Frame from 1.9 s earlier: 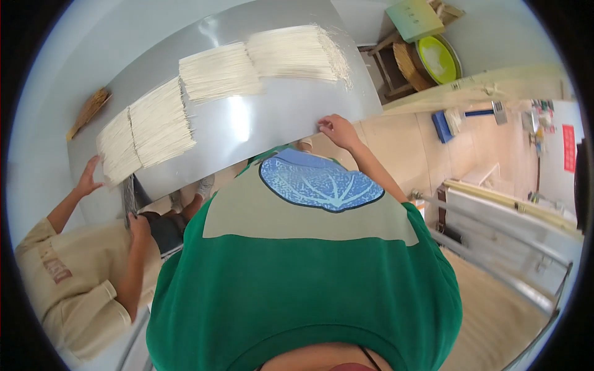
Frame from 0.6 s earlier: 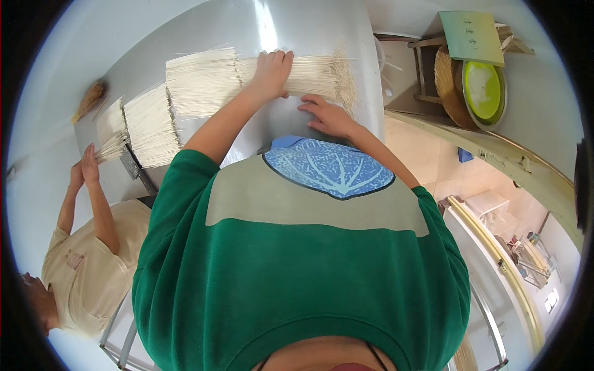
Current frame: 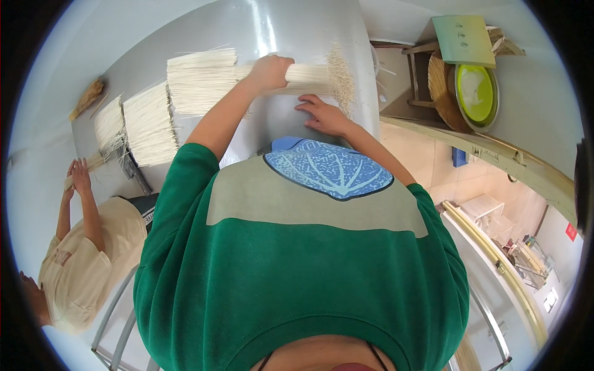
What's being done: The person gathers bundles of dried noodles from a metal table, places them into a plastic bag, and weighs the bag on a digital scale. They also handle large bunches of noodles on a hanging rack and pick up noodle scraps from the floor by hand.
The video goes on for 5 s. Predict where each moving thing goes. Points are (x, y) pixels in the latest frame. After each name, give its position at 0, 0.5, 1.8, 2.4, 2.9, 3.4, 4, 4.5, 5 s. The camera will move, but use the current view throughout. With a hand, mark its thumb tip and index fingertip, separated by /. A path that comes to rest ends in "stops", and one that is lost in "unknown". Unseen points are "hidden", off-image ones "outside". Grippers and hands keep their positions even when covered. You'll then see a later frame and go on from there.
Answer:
thick bundle of dried noodles: (291, 73) (254, 4) (276, 29) (302, 10) (300, 13) (272, 45) (275, 20) (280, 16) (279, 14)
left hand: (282, 81)/(287, 70) (259, 26)/(256, 16) (284, 38)/(280, 25) (273, 47)/(271, 34) (272, 51)/(263, 27) (273, 69)/(286, 67) (288, 31)/(273, 1) (293, 39)/outside (284, 53)/(289, 44)
right hand: (309, 126)/(299, 111) (304, 95)/(297, 77) (251, 41)/(256, 14) outside outside (284, 51)/(261, 27) (262, 36)/(262, 22) (263, 30)/(269, 15) outside

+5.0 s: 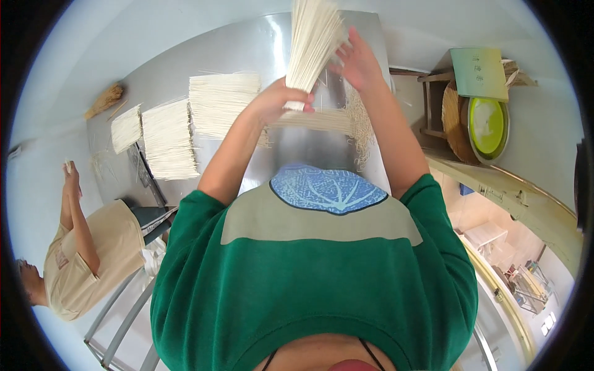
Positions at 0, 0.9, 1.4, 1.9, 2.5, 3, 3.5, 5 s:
thick bundle of dried noodles: (309, 51) (316, 72) (315, 73) (313, 70) (334, 69) (309, 67) (324, 34) (340, 113)
left hand: (313, 96)/(317, 84) (311, 100)/(301, 85) (310, 100)/(299, 81) (307, 95)/(298, 78) (304, 124)/(303, 79) (330, 91)/(311, 43) (288, 71)/(262, 32) (243, 126)/(263, 97)
right hand: (347, 30)/(331, 29) (319, 81)/(312, 60) (364, 57)/(319, 49) (366, 56)/(318, 47) (330, 56)/(329, 43) (292, 78)/(298, 58) (311, 26)/(318, 16) (342, 99)/(346, 88)

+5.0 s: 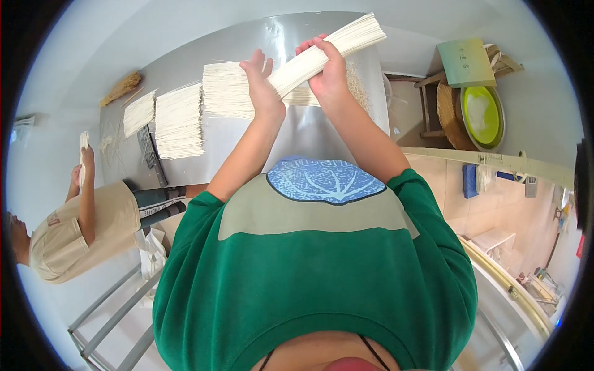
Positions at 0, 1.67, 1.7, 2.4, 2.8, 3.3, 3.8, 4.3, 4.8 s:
thick bundle of dried noodles: (322, 56) hidden hidden hidden (546, 293) (539, 259) (540, 283) (529, 216) (515, 206)
clear plastic bag of noodles: (484, 178) (484, 178) (484, 178) (484, 178) (484, 178) (475, 201) (504, 211) (510, 215) (505, 210)

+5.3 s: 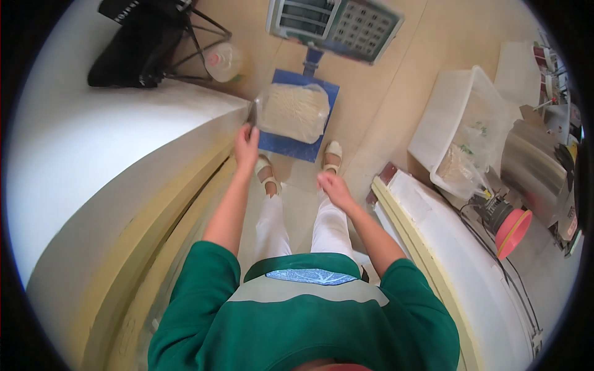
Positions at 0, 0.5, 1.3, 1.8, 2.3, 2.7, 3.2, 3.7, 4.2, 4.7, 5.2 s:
slim bundle of dried noodles: (161, 344) (161, 344) (161, 344) (161, 344) (161, 344) (408, 238) (415, 233) (415, 235) (414, 243) (405, 252) (404, 247)
left hand: (256, 131)/(250, 128) (270, 267)/(272, 268) (286, 252)/(287, 251) (308, 239)/(308, 238) (342, 215)/(342, 215) (373, 209)/(373, 208) (411, 210)/(412, 210) (423, 217)/(423, 217) (417, 236)/(418, 238) stops
right hand: (318, 177)/(319, 186) (359, 212)/(365, 210) (334, 260)/(333, 259) (342, 250)/(342, 251) (376, 245)/(376, 245) (403, 239)/(406, 241) (413, 236)/(413, 235) (413, 237)/(414, 237) (413, 242)/(411, 242) (405, 255)/(406, 253) (404, 250)/(405, 249)

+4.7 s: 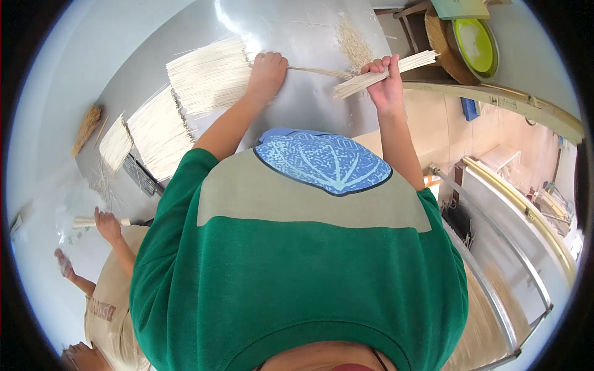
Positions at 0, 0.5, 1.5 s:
slim bundle of dried noodles: (385, 74) (370, 89) (342, 85)
few strands of dried noodles: (316, 70) (309, 65) (302, 44)
right hand: (397, 57)/(387, 66) (380, 73)/(370, 70) (353, 66)/(338, 62)

